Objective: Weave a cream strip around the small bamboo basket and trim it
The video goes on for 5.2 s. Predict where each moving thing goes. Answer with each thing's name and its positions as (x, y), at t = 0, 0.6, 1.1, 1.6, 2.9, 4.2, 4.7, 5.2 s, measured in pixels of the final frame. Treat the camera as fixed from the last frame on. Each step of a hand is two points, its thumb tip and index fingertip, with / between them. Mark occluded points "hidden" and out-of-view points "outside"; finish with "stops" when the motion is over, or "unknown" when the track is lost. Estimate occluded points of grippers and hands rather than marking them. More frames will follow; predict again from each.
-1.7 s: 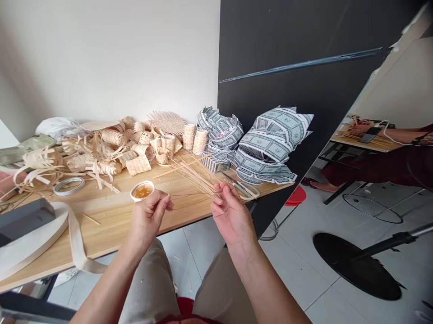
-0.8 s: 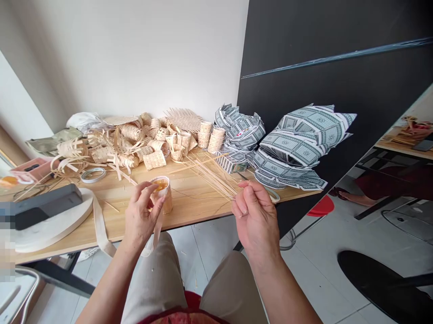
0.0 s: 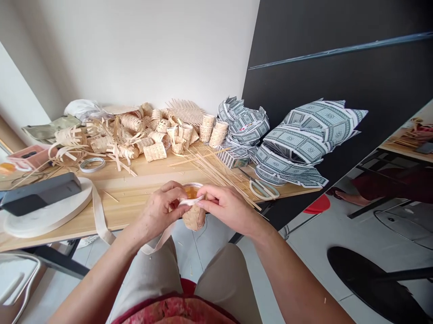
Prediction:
small woven bamboo basket: (194, 208) (196, 206) (194, 215) (195, 217) (188, 196) (189, 194) (189, 193) (195, 197)
cream fabric strip: (146, 249) (150, 242) (144, 253) (143, 253) (142, 231) (152, 226) (151, 228) (123, 232)
needle with dark thread: hidden hidden hidden hidden hidden hidden (202, 209) (200, 198)
left hand: (188, 204)/(189, 206) (184, 200)/(186, 199) (193, 197)/(184, 197) (195, 199)/(191, 200) (191, 190)/(182, 196) (195, 192)/(190, 199) (189, 193)/(187, 197) (191, 192)/(189, 195)
right hand: (199, 202)/(199, 206) (203, 205)/(206, 208) (203, 207)/(207, 208) (205, 207)/(209, 209) (195, 197)/(197, 197) (195, 197)/(197, 200) (210, 196)/(204, 192) (207, 203)/(197, 203)

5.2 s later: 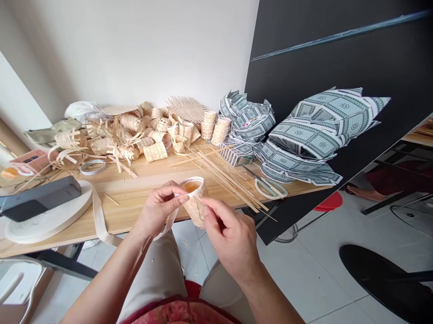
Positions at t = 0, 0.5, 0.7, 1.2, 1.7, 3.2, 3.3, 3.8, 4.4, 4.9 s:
small woven bamboo basket: (196, 201) (196, 200) (195, 198) (195, 197) (188, 188) (189, 200) (189, 200) (193, 202) (194, 216) (194, 220)
cream fabric strip: (118, 241) (117, 243) (118, 243) (120, 243) (121, 245) (119, 246) (118, 246) (114, 247) (102, 245) (99, 244)
needle with dark thread: (200, 202) (200, 200) (198, 199) (199, 200) (201, 209) (199, 212) (198, 213) (205, 203) (247, 173) (256, 174)
left hand: (191, 196)/(189, 198) (191, 197)/(188, 196) (192, 197)/(190, 197) (192, 199)/(191, 200) (188, 203)/(195, 203) (194, 222)/(200, 221) (194, 223)/(200, 224) (192, 219)/(198, 226) (194, 209)/(193, 212) (193, 209)/(191, 212)
right hand: (208, 207)/(197, 207) (210, 204)/(197, 205) (210, 204)/(196, 204) (211, 205)/(198, 203) (212, 208)/(203, 215) (204, 211)/(202, 220) (204, 211)/(201, 222) (214, 190)/(212, 197) (264, 150)/(271, 158) (272, 148)/(280, 161)

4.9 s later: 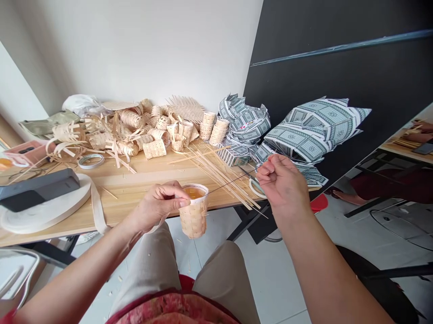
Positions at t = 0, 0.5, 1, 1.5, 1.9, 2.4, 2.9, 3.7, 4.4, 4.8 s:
small woven bamboo basket: (194, 212) (189, 206) (187, 192) (184, 194) (186, 196) (191, 212) (196, 201) (189, 201) (180, 176) (162, 171)
cream fabric strip: (105, 229) (104, 229) (104, 225) (105, 227) (106, 226) (131, 235) (138, 234) (138, 234) (107, 230) (106, 233)
needle with dark thread: (252, 172) (253, 171) (207, 197) (193, 206) (194, 208) (201, 214) (196, 206) (190, 193) (188, 193) (241, 209)
left hand: (193, 201)/(191, 204) (190, 203)/(189, 207) (179, 207)/(185, 209) (175, 216)/(183, 217) (178, 215)/(186, 218) (194, 216)/(199, 223) (198, 211)/(200, 216) (190, 193)/(187, 197) (179, 187)/(189, 186) (165, 183)/(175, 179)
right hand: (267, 149)/(273, 160) (266, 150)/(272, 158) (219, 191)/(208, 203) (200, 199)/(199, 212) (200, 200)/(199, 213) (203, 206)/(202, 215) (200, 203)/(201, 216) (194, 189)/(194, 198) (194, 207)/(182, 212) (264, 202)/(258, 207)

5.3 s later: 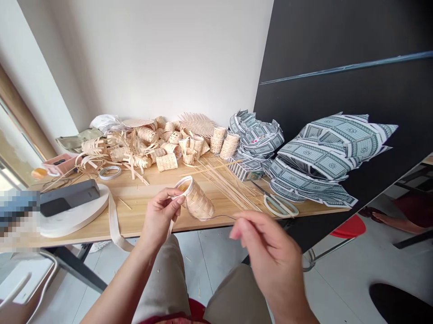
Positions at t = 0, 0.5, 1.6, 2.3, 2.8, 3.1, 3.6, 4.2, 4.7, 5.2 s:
small woven bamboo basket: (196, 198) (200, 200) (193, 196) (194, 196) (196, 200) (196, 200) (194, 200) (201, 216) (204, 217) (204, 220)
cream fabric strip: (126, 246) (132, 246) (135, 245) (135, 247) (136, 246) (135, 248) (134, 247) (131, 246) (125, 239) (151, 245)
needle with dark thread: (229, 217) (200, 206) (202, 207) (205, 213) (209, 221) (203, 220) (202, 233) (211, 212) (229, 197) (261, 185)
left hand: (185, 195)/(183, 196) (194, 205)/(194, 205) (195, 210)/(199, 209) (195, 212)/(202, 211) (199, 218)/(206, 217) (196, 214)/(200, 214) (195, 217)/(200, 216) (200, 231)/(202, 236) (207, 219)/(208, 221) (204, 213)/(206, 216)
right hand: (241, 220)/(233, 221) (213, 210)/(202, 217) (215, 213)/(206, 223) (215, 217)/(203, 213) (217, 219)/(214, 230) (210, 217)/(207, 222) (213, 217)/(208, 215) (216, 206)/(214, 215) (235, 180)/(239, 186) (273, 167)/(281, 173)

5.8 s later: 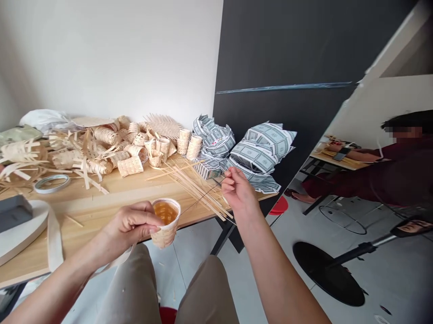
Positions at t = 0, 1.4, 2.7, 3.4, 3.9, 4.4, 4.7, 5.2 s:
small woven bamboo basket: (164, 222) (172, 233) (173, 242) (164, 231) (167, 216) (167, 212) (164, 213) (163, 215)
cream fabric strip: (108, 265) (68, 270) (94, 274) (93, 275) (106, 265) (70, 255) (69, 258) (66, 261)
needle with dark thread: (220, 181) (180, 244) (183, 252) hidden hidden hidden hidden hidden
left hand: (161, 225)/(167, 233) (162, 226)/(156, 226) (162, 219)/(168, 225) (158, 217)/(163, 220) (161, 213)/(170, 213) (167, 221)/(165, 225) (164, 227)/(162, 231) (163, 228)/(167, 230)
right hand: (228, 162)/(233, 170) (180, 224)/(182, 231) (180, 226)/(185, 234) (173, 218)/(174, 222) (174, 214)/(173, 218) (171, 222)/(171, 229) (168, 226)/(167, 232) (168, 228)/(167, 231)

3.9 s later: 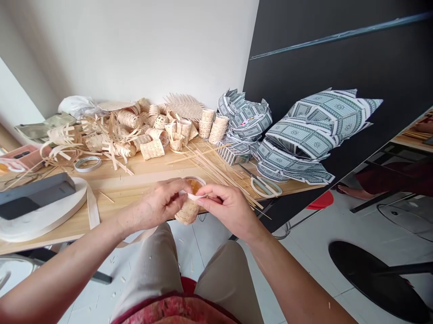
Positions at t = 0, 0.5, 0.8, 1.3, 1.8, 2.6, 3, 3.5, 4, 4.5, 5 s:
small woven bamboo basket: (189, 201) (189, 196) (186, 197) (185, 199) (182, 198) (178, 194) (179, 193) (177, 196) (176, 201) (183, 208) (182, 190)
cream fabric strip: (132, 240) (102, 228) (100, 230) (99, 233) (105, 232) (100, 234) (100, 233) (101, 234) (96, 233) (94, 230) (96, 234)
needle with dark thread: hidden hidden hidden hidden hidden (195, 213) (194, 212) (193, 208) (193, 202) (188, 213) (216, 207)
left hand: (183, 197)/(192, 197) (189, 206)/(187, 209) (186, 211)/(184, 215) (185, 212)/(190, 215) (175, 220)/(179, 225) (169, 218)/(172, 225) (171, 218)/(174, 224) (172, 220)/(180, 219) (177, 212)/(179, 213) (185, 209)/(186, 209) (181, 206)/(183, 207)
right hand: (197, 199)/(195, 203) (193, 207)/(193, 214) (190, 210)/(189, 216) (190, 212)/(189, 215) (197, 219)/(192, 219) (203, 216)/(202, 233) (202, 215)/(201, 232) (200, 216)/(197, 230) (206, 207)/(196, 209) (192, 203)/(192, 214) (226, 203)/(217, 208)

